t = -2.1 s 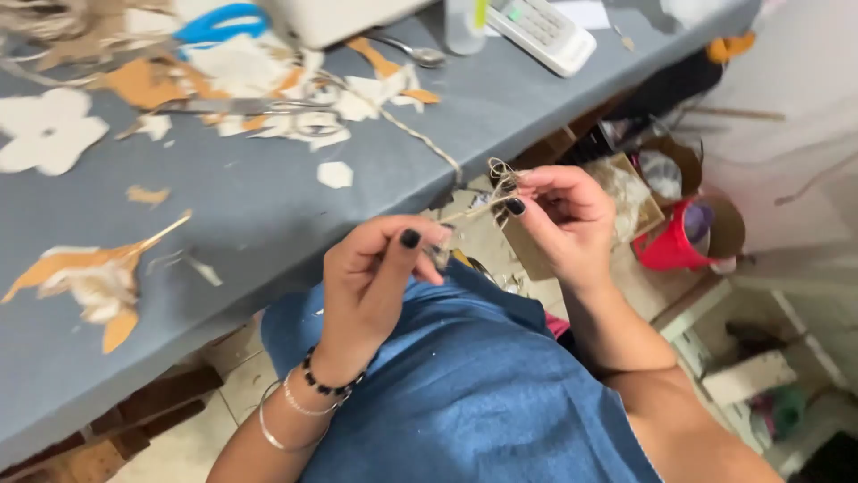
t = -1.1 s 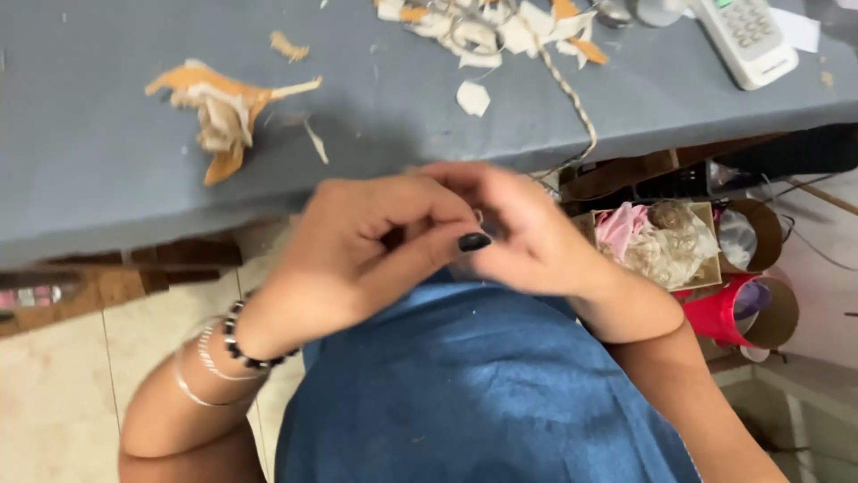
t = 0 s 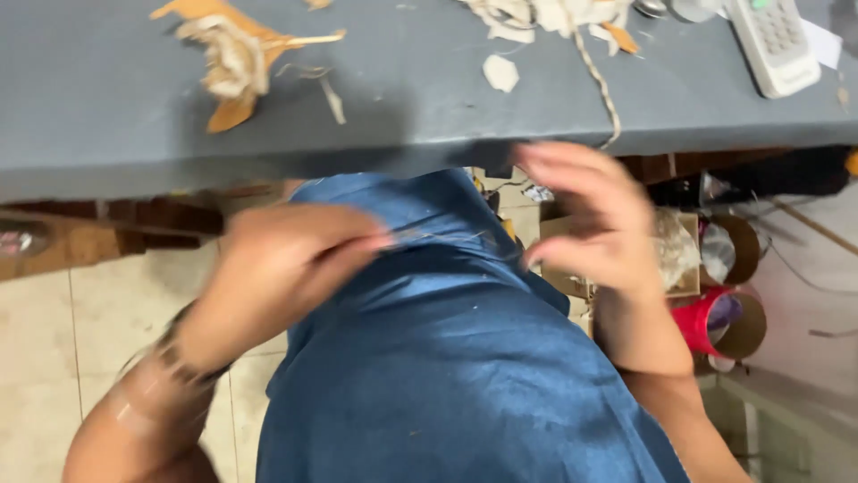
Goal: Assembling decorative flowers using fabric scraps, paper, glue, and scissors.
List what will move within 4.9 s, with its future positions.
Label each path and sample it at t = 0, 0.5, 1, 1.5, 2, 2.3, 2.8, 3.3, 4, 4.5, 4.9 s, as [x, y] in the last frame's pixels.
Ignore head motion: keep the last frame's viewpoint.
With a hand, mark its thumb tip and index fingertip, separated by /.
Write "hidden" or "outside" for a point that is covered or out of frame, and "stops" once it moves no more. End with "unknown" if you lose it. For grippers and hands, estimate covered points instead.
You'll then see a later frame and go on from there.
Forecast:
thin jute twine piece: [426, 237] [381, 156] [351, 68] [433, 147] [425, 160] [381, 160] [441, 134] [318, 204] [340, 189] [297, 130] outside
silver metal scissors: [509, 13] [509, 13] [509, 13] [509, 13] [509, 13] [509, 13] [509, 13] [509, 13] outside outside outside
left hand: [383, 248]/[387, 238] [304, 214]/[333, 230] [336, 136]/[366, 166] [331, 244]/[367, 248] [348, 242]/[372, 249] [314, 248]/[328, 240] [297, 196]/[352, 190] [293, 217]/[325, 215] [314, 205]/[333, 207] [234, 118]/[254, 162] outside
right hand: [525, 258]/[533, 170] outside/[567, 64] outside outside outside outside outside [550, 163]/[554, 155] [526, 3]/outside outside outside/[556, 40]

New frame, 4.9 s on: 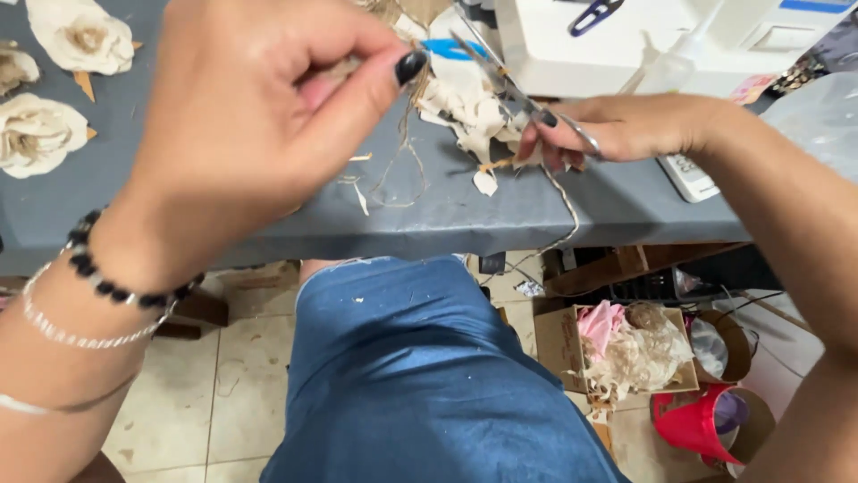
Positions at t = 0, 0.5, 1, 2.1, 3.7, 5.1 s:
thin jute twine piece: [406, 134] hidden hidden [430, 238] hidden hidden
silver metal scissors: [520, 99] [514, 95] [548, 46] [445, 120] stops
long orange fabric scrap: [507, 164] [515, 188] [526, 124] hidden [634, 410] hidden
left hand: [390, 63]/[382, 113] outside outside/[422, 44] [399, 195]/[394, 210] [617, 169]/[648, 99] unknown
right hand: [544, 131]/[524, 159] [601, 99]/[504, 174] [599, 58]/[536, 120] [422, 211]/[407, 189] [768, 166]/[748, 169] [402, 294]/[388, 284]

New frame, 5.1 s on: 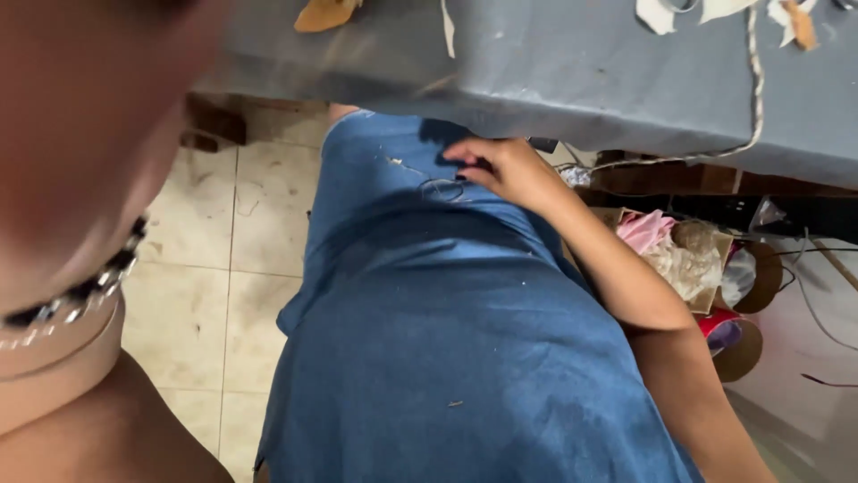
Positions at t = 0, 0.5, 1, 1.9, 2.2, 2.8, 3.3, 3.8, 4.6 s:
thin jute twine piece: hidden hidden [581, 76] hidden outside outside [515, 209] [456, 128] [437, 228]
burlap and cream fabric flower with orange leaves and stick stem: [326, 13] [326, 13] [326, 13] [326, 13] [326, 13] [326, 13] [326, 13] [326, 13] outside
right hand: [461, 174]/[446, 157] [504, 229]/[499, 226] unknown

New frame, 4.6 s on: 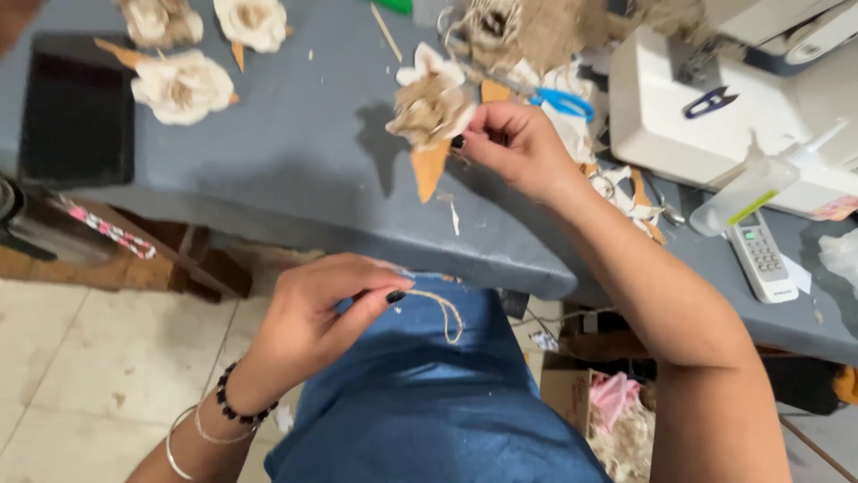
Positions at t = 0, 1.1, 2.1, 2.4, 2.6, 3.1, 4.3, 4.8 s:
burlap and cream fabric flower with orange leaves and stick stem: [432, 107] outside outside outside [565, 8] [547, 110] [576, 173] outside
left hand: [392, 285]/[409, 285] [580, 33]/[581, 24] [544, 33]/[543, 22] [550, 23]/[527, 44] [535, 51]/[539, 42] [493, 103]/[487, 105] [540, 103]/[535, 127] [560, 11]/[572, 8]
right hand: [461, 138]/[459, 142] [570, 35]/[563, 33] [614, 26]/[616, 30] [586, 50]/[595, 38] [579, 59]/[572, 51] [563, 73]/[544, 83] [582, 92]/[572, 71] [591, 50]/[589, 37]

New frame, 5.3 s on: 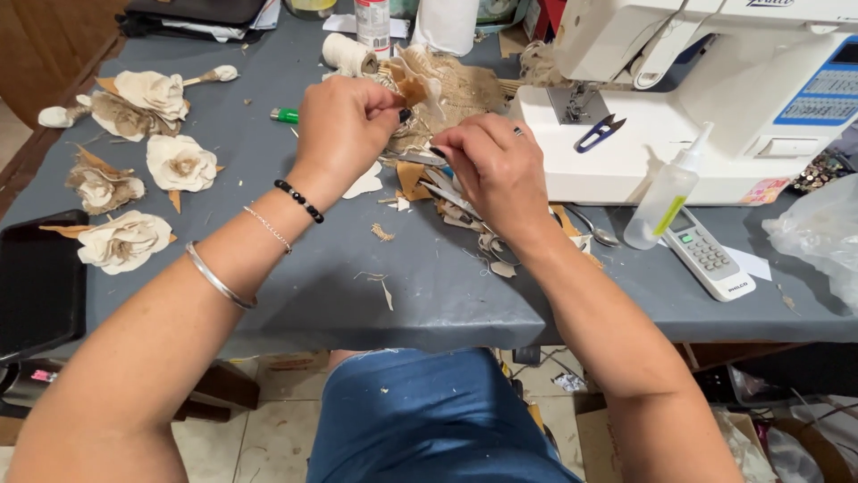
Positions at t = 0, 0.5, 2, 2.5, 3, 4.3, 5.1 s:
burlap and cream fabric flower with orange leaves and stick stem: [418, 89] [420, 100] [444, 87] [429, 112] [421, 227] [409, 125] [411, 153]
left hand: [387, 112]/[389, 127] [387, 118]/[375, 140] [418, 113]/[422, 112] [383, 144]/[392, 152] [393, 188]/[386, 208] [402, 149]/[402, 140] [374, 163]/[380, 175]
right hand: [443, 139]/[446, 143] [437, 144]/[443, 150] [443, 132]/[447, 134] [434, 126]/[433, 141] [418, 208]/[422, 207] [433, 152]/[435, 144] [471, 116]/[471, 93]

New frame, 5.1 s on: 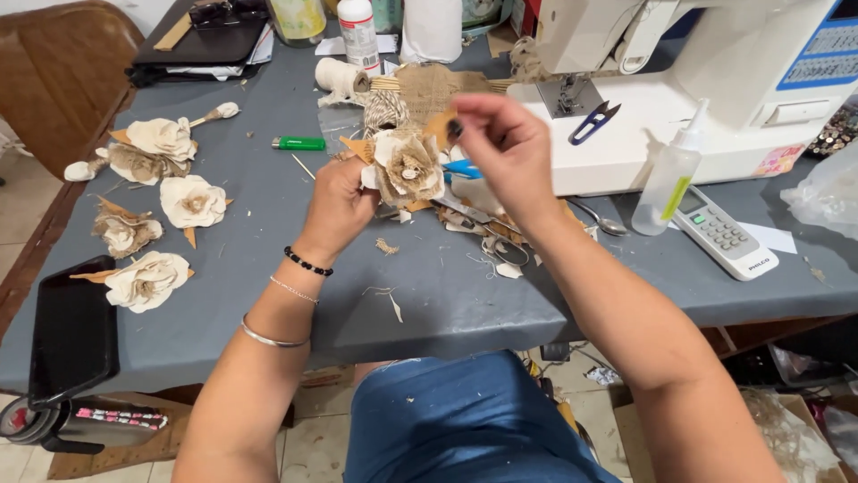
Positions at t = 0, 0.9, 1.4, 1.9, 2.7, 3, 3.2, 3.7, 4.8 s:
silver metal scissors: [476, 219] [476, 219] [476, 219] [476, 219] [476, 219] [444, 226] [439, 221] [455, 199] [402, 190]
burlap and cream fabric flower with orange leaves and stick stem: [406, 166] [405, 156] [397, 155] [401, 153] [372, 120] [381, 132] [382, 131] [376, 117] [398, 134]
clump of cream and orange fabric scraps: hidden hidden hidden [559, 237] [559, 237] [559, 237] [559, 237] [528, 235] [491, 232]
left hand: [372, 180]/[378, 192] [375, 176]/[374, 191] [356, 168]/[358, 182] [346, 171]/[356, 186] [329, 157]/[334, 152] [333, 161]/[335, 170] [334, 163]/[334, 176] [338, 161]/[329, 168] [361, 160]/[359, 181]
right hand: [456, 124]/[453, 102] [437, 157]/[435, 138] [436, 158]/[434, 149] [428, 160]/[422, 160] [494, 230]/[502, 224] [524, 255]/[516, 222] [521, 233]/[519, 212] [528, 228]/[562, 201] [491, 201]/[529, 175]

